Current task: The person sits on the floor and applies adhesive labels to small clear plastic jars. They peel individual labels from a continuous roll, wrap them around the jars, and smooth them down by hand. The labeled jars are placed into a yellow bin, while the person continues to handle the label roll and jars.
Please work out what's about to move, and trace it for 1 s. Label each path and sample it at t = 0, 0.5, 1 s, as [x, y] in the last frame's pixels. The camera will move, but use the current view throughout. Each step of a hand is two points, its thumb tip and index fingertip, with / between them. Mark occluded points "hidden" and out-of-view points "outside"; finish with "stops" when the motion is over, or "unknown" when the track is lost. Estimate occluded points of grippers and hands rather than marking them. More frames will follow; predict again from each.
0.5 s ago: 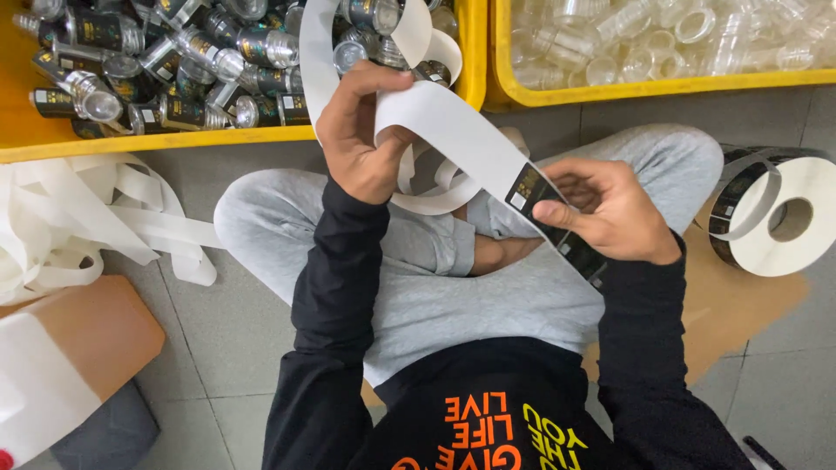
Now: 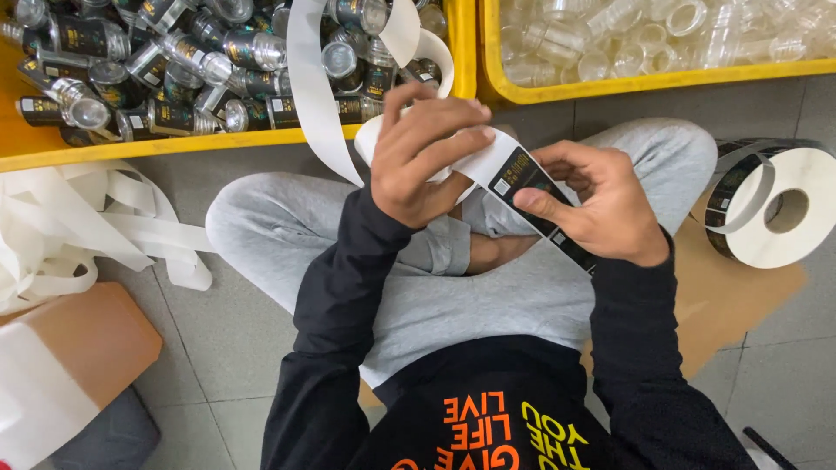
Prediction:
left hand: [479, 163]/[490, 133] [482, 167]/[495, 140] [485, 175]/[498, 153]
right hand: [518, 206]/[521, 173] [502, 181]/[529, 126] [499, 183]/[521, 144]

